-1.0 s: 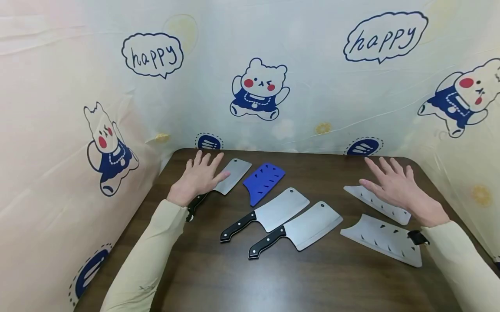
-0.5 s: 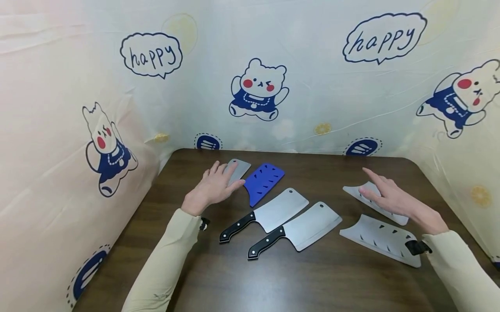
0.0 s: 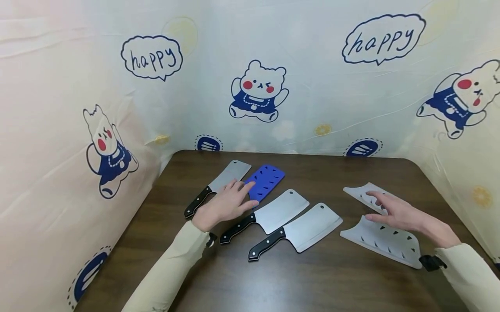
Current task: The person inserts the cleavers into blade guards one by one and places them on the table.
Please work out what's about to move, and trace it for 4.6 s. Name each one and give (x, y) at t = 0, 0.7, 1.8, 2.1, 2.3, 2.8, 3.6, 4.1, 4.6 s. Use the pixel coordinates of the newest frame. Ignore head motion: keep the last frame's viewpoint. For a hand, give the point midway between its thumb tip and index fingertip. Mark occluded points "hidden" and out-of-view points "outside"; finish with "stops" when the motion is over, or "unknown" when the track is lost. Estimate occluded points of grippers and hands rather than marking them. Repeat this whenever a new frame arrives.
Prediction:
large steel cleaver with black handle: (304, 231) (304, 231) (304, 232) (299, 226) (297, 228) (287, 222) (280, 196) (277, 185) (275, 181)
large translucent white blade guard: (383, 239) (383, 239) (380, 235) (380, 228) (380, 225) (376, 224) (372, 195) (361, 186) (355, 185)
left hand: (249, 193) (269, 218) (264, 238) (260, 229) (257, 226) (250, 213) (239, 195) (237, 189) (239, 186)
right hand: (359, 205) (370, 228) (371, 225) (375, 221) (376, 220) (380, 220) (372, 181) (371, 163) (369, 163)

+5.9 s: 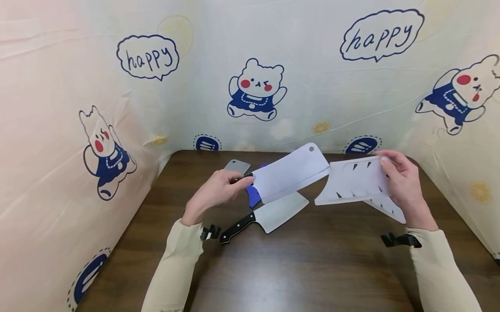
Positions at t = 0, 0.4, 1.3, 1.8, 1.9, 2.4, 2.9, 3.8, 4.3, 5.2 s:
large steel cleaver with black handle: (281, 176) (293, 192) (284, 206) (284, 207) (284, 206) (283, 199) (292, 201) (303, 202) (306, 206) (317, 240)
large translucent white blade guard: (356, 180) (366, 182) (355, 192) (356, 192) (355, 192) (349, 187) (332, 193) (315, 201) (319, 205) (331, 240)
left hand: (238, 188) (253, 198) (248, 205) (248, 206) (248, 205) (247, 200) (254, 202) (263, 204) (269, 211) (276, 244)
right hand: (373, 156) (380, 154) (363, 161) (364, 162) (365, 162) (364, 159) (347, 165) (329, 175) (330, 179) (337, 217)

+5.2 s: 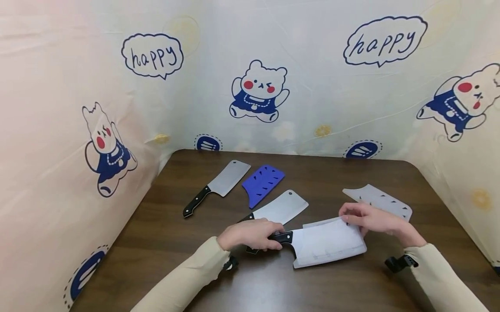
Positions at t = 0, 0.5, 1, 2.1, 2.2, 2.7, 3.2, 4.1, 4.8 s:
large steel cleaver with black handle: (316, 243) (318, 251) stops
steel cleaver with black handle: (273, 213) (273, 213) (273, 213) (273, 213) (273, 213) (273, 213) (273, 216) (273, 208) (276, 197)
large translucent white blade guard: (330, 243) (331, 251) stops
left hand: (276, 245) (276, 247) (265, 228) (242, 209) (241, 211) (241, 220) (240, 223) (237, 211) (243, 197)
right hand: (336, 220) (340, 228) (348, 215) (369, 200) (370, 201) (375, 202) (379, 204) (383, 205) (376, 189)

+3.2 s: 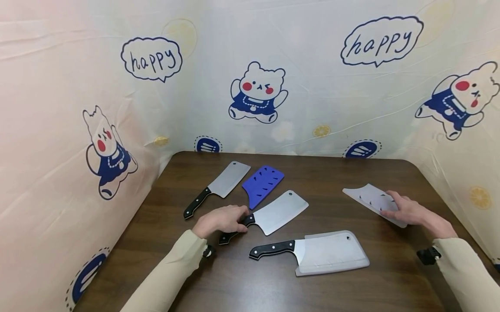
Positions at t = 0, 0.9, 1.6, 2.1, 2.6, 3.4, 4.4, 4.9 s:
steel cleaver with black handle: (272, 216) (272, 208) (274, 196) (277, 181) (272, 163) (278, 163) (286, 168) (287, 196)
translucent white blade guard: (375, 203) (374, 202) (375, 192) (376, 179) (369, 173) (356, 170) (363, 171) (362, 181)
left hand: (240, 223) (237, 212) (243, 197) (239, 183) (229, 172) (235, 174) (245, 178) (246, 194)
right hand: (378, 204) (383, 204) (375, 188) (377, 167) (387, 153) (377, 151) (386, 148) (381, 151)

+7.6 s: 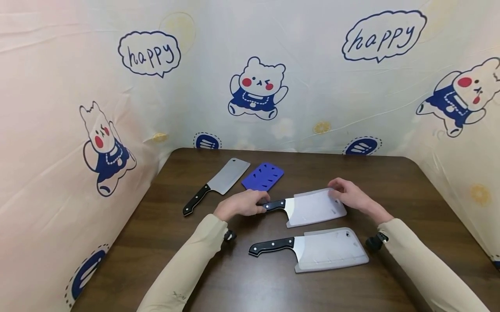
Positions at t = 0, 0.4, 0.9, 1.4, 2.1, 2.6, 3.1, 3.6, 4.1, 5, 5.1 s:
steel cleaver with black handle: (223, 179) (223, 179) (223, 179) (223, 179) (223, 179) (223, 179) (222, 179) (223, 180) (227, 174) (248, 163) (249, 163)
blue blade guard: (263, 179) (263, 179) (263, 179) (263, 179) (265, 180) (267, 188) (268, 191) (273, 191) (281, 180) (306, 171) (309, 169)
left hand: (261, 206) (252, 200) (228, 193) (210, 183) (201, 190) (201, 193) (197, 197) (193, 200) (195, 189) (214, 172) (215, 172)
right hand: (323, 189) (314, 186) (295, 182) (278, 180) (266, 184) (267, 190) (266, 190) (271, 189) (277, 179) (304, 160) (310, 157)

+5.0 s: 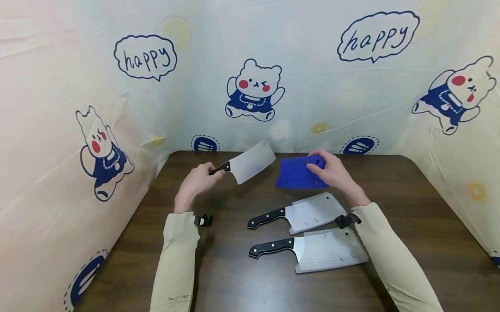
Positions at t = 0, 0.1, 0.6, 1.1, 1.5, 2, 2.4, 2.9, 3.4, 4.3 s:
steel cleaver with black handle: (245, 165) (247, 164) (253, 162) (256, 166) (257, 168) (257, 169) (257, 168) (259, 166) (265, 164) (274, 198)
blue blade guard: (302, 172) (305, 170) (328, 168) (336, 171) (333, 172) (327, 173) (329, 173) (333, 171) (340, 169) (337, 186)
left hand: (212, 174) (214, 174) (212, 174) (213, 179) (212, 181) (214, 181) (212, 180) (212, 178) (217, 179) (226, 196)
right hand: (302, 161) (308, 157) (337, 148) (350, 149) (347, 150) (341, 152) (343, 152) (347, 150) (357, 146) (350, 152)

